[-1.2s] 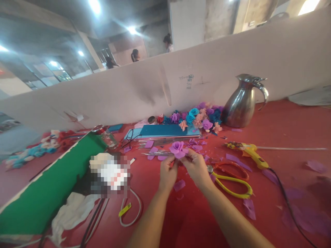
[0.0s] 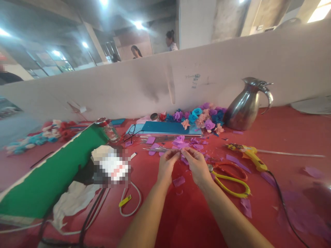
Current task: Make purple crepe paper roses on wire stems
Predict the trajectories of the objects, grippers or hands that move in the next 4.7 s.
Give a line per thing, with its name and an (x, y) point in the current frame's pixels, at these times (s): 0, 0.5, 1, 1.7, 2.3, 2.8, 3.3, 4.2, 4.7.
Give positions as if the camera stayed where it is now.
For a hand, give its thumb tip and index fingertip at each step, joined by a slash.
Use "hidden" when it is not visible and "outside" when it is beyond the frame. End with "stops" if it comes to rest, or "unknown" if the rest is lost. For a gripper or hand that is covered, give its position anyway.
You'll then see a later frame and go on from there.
purple crepe paper rose on wire stem: (180, 144) (178, 145) (171, 152) (172, 150) (178, 149) (175, 146) (177, 146) (180, 147) (180, 147)
left hand: (182, 153)/(181, 153) (178, 152)/(177, 149) (176, 154)/(172, 151) (177, 154)/(173, 152) stops
right hand: (182, 150)/(181, 152) (182, 153)/(179, 155) (183, 153)/(179, 156) (186, 150)/(186, 158) (183, 152)/(184, 153) (191, 149)/(191, 150) (180, 155)/(183, 154) (179, 154)/(179, 155) (179, 157)/(179, 157)

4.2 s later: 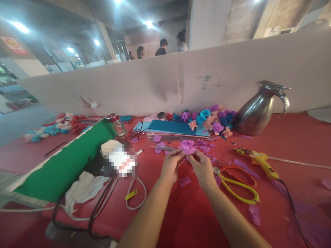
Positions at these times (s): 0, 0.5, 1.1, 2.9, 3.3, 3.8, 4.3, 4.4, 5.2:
purple crepe paper rose on wire stem: (188, 147) (187, 147) (183, 150) (180, 147) (182, 149) (181, 149) (183, 150) (183, 149) (179, 148)
left hand: (187, 153)/(184, 151) (186, 152)/(182, 152) (185, 155)/(182, 151) (185, 153)/(180, 152) (186, 153)/(183, 147) (185, 152)/(181, 146) (184, 153)/(181, 149) (185, 153)/(182, 149) (182, 150)/(179, 146)
right hand: (187, 154)/(186, 155) (187, 156)/(186, 156) (192, 152)/(191, 153) (189, 153)/(185, 153) (193, 150)/(190, 154) (201, 148)/(195, 150) (192, 151)/(189, 152) (192, 152)/(190, 152) (198, 148)/(195, 152)

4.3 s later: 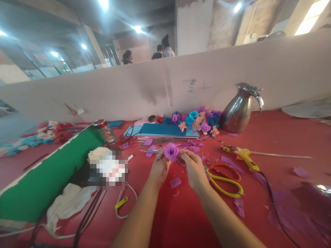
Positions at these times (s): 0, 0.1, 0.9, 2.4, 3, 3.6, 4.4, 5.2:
right hand: (179, 153)/(177, 154) (180, 153)/(178, 154) (185, 150)/(183, 153) (176, 155)/(177, 153) (177, 157)/(175, 158) (175, 158)/(177, 156) (173, 163)/(173, 158) (172, 163)/(171, 160)

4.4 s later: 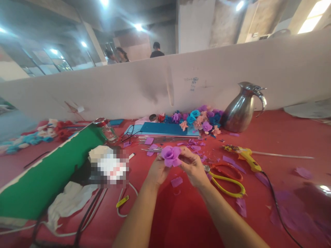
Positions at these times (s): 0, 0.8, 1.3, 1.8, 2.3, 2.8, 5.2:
purple crepe paper rose on wire stem: (171, 156) (171, 156) (172, 157) (172, 157) (172, 157) (174, 153) (165, 147)
yellow-handled scissors: (218, 180) (218, 180) (218, 180) (218, 180) (218, 180) (218, 180) (196, 181)
right hand: (175, 163)/(175, 158) (174, 162)/(173, 159) (174, 163)/(173, 159) (174, 163)/(172, 157) (175, 163)/(172, 157) (176, 160)/(174, 156) (188, 175)/(184, 169)

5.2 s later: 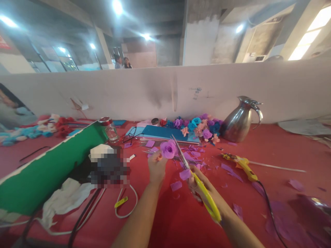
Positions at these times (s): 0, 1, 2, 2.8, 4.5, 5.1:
purple crepe paper rose on wire stem: (168, 149) (165, 151) (176, 148) (186, 151) (174, 146) (177, 148)
yellow-handled scissors: (198, 183) (200, 183) (218, 188) stops
yellow hot glue gun: (242, 164) (242, 164) (242, 164) (242, 164) hidden (205, 157)
left hand: (169, 154)/(169, 156) (169, 153)/(168, 151) (178, 158)/(176, 157) (182, 157)/(182, 156) (174, 154)/(173, 152) (173, 156)/(175, 154)
right hand: (190, 177)/(185, 172) (191, 175)/(185, 176) (180, 157)/(178, 155) (187, 156)/(186, 160) unknown

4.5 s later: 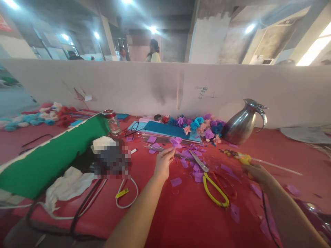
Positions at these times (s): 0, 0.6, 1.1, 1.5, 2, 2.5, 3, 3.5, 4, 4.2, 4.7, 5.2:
purple crepe paper rose on wire stem: (176, 143) (179, 145) (183, 146) (183, 147) (183, 147) (180, 144) (183, 145) (187, 148) stops
yellow hot glue gun: hidden (209, 156) (203, 160) (201, 161) (202, 161) (237, 160) (238, 164) stops
left hand: (176, 150)/(175, 149) (175, 152)/(177, 151) (177, 154)/(180, 152) (176, 155)/(179, 152) (175, 155)/(179, 153) (176, 151)/(177, 151) (180, 153)/(181, 151) (184, 156)/(185, 156) (182, 155)/(185, 152) (181, 154)/(182, 153) (180, 153)/(180, 155) (184, 155)/(183, 154)

